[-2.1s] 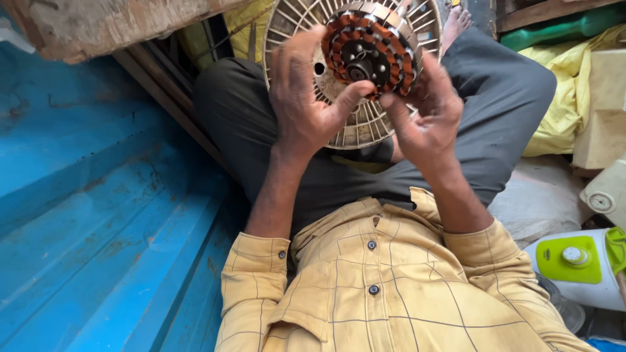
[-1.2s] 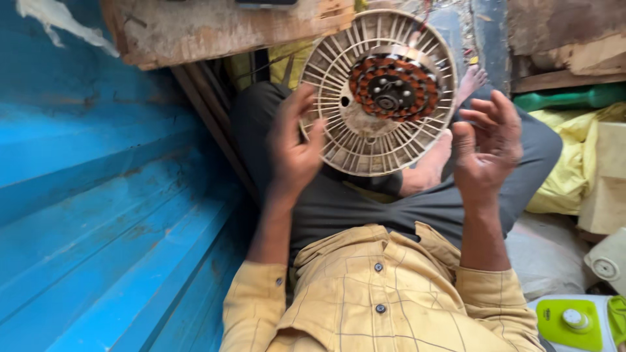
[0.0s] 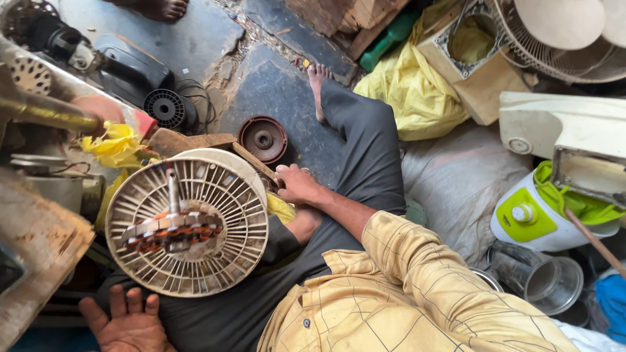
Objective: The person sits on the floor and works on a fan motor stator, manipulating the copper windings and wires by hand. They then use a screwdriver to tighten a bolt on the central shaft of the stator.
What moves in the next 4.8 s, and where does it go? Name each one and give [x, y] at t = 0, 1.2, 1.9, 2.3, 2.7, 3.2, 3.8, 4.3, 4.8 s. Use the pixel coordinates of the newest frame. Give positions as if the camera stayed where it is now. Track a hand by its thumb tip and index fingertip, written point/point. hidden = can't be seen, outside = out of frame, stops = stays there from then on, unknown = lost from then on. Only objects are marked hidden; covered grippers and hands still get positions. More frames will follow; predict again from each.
metal bearing puller with T-handle: hidden hidden [413, 130] outside [182, 316] [186, 295] [184, 309] [195, 292] [190, 297]
left hand: [94, 347]/[92, 306] [84, 306]/[91, 278] [206, 346]/[204, 278] outside/[201, 342] [193, 340]/[145, 339] [197, 317]/[155, 302] outside outside/[221, 346] outside/[213, 343]

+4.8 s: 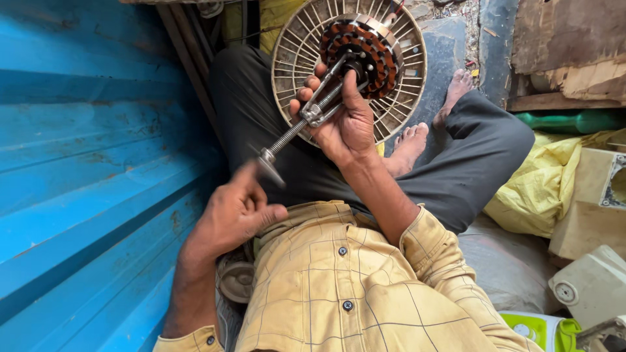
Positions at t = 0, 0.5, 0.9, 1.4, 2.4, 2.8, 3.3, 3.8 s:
left hand: [289, 221]/[272, 165] [294, 236]/[277, 150] [273, 187]/[245, 129] [281, 217]/[261, 144] [298, 241]/[296, 199] [273, 179]/[266, 150] [258, 186]/[242, 168] [297, 163]/[269, 126]

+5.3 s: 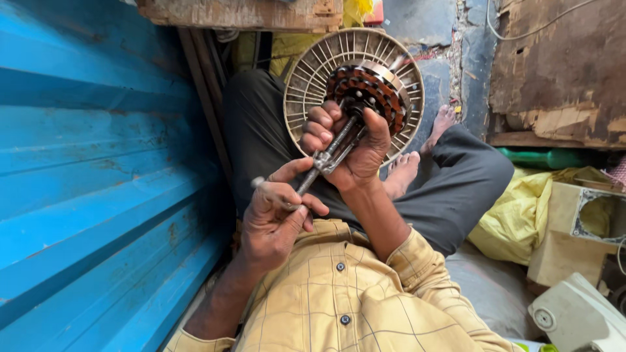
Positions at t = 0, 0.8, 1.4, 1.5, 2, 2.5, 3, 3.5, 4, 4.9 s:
fan motor stator with copper windings: [368, 96] [363, 88] [369, 86] [368, 90] [362, 92] [361, 87] [352, 90] [359, 91] [358, 96] [367, 95]
metal bearing puller with T-handle: [323, 161] [324, 157] [329, 154] [327, 158] [321, 154] [316, 147] [321, 154] [327, 156] [319, 161] [326, 156]
left hand: [308, 208]/[299, 197] [331, 224]/[311, 191] [313, 194]/[322, 168] [301, 192]/[323, 171] [316, 197]/[296, 150] [291, 190]/[269, 158] [311, 190]/[305, 152] [326, 193]/[316, 166] [288, 186]/[303, 176] [299, 208]/[290, 194]
right hand: [371, 112]/[340, 117] [344, 100]/[340, 111] [351, 100]/[345, 107] [348, 101]/[342, 109] [342, 103]/[336, 110] [340, 99]/[334, 105] [337, 103]/[327, 107] [364, 92]/[336, 107] [353, 109]/[334, 111] [369, 100]/[342, 106]

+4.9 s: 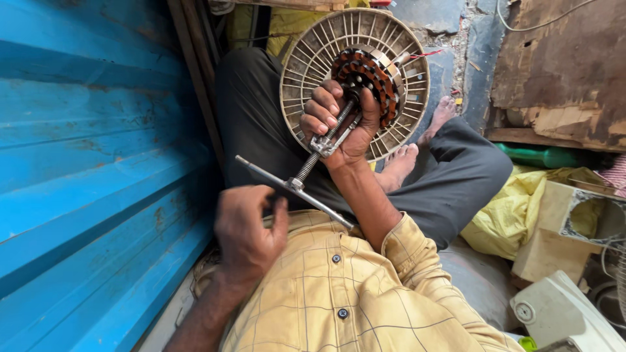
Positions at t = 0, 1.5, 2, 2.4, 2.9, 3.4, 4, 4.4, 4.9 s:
metal bearing puller with T-handle: [322, 147] [314, 139] [316, 136] [319, 139] [327, 146] [327, 143] [320, 130] stops
left hand: [292, 200]/[283, 185] [262, 158]/[283, 161] [318, 171]/[297, 132] [312, 154]/[308, 125] [321, 163]/[316, 131] [306, 168]/[323, 129] [301, 163]/[324, 129] [304, 161]/[323, 124] [302, 158]/[317, 119]
right hand: [371, 90]/[342, 95] [362, 117]/[348, 90] [362, 109]/[340, 84] [422, 128]/[354, 89] [385, 106]/[337, 90] [390, 112]/[344, 95] [327, 109]/[315, 106] [332, 90]/[327, 97] [345, 119]/[331, 114]

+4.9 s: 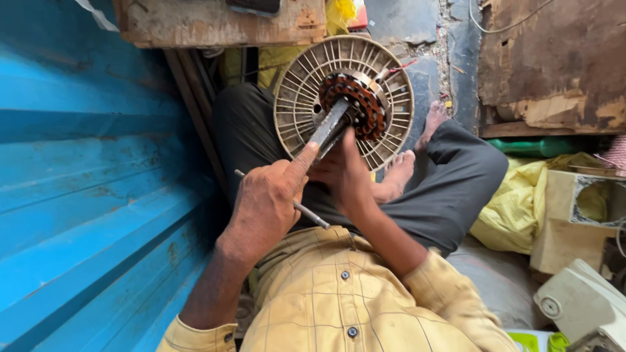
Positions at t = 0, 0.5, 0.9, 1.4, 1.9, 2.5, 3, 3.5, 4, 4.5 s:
metal bearing puller with T-handle: [315, 148] [311, 152] [306, 152] [308, 154] [312, 158] [316, 160] [318, 170] [322, 186] [335, 180] [330, 169]
left hand: [304, 179]/[314, 140] [306, 178]/[311, 143] [292, 209]/[258, 163] [298, 196]/[279, 154] [301, 199]/[294, 162] [302, 198]/[297, 167] [310, 203]/[291, 169] [312, 235]/[307, 235] [344, 248]/[331, 240] [323, 236]/[289, 199]
right hand: [340, 137]/[327, 133] [286, 139]/[306, 126] [291, 130]/[308, 129] [296, 128]/[309, 130] [299, 136]/[311, 134] [349, 130]/[320, 127] [353, 117]/[336, 120] [339, 128]/[323, 130] [344, 110]/[332, 123] [341, 101]/[329, 113]

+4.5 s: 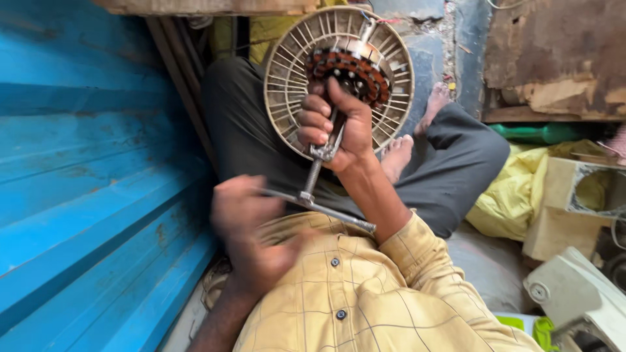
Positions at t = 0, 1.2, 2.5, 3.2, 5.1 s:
fan motor stator with copper windings: [350, 73] [348, 64] [354, 65] [355, 69] [343, 84]
metal bearing puller with T-handle: [323, 153] [314, 151] [323, 137] [315, 140] [303, 151]
left hand: [310, 223]/[277, 183] [298, 217]/[266, 175] [281, 195]/[266, 185] [299, 196]/[274, 173] unknown
right hand: [335, 80]/[322, 93] [324, 80]/[318, 93] [345, 70]/[329, 77] [379, 80]/[328, 81] [315, 122]/[296, 114]

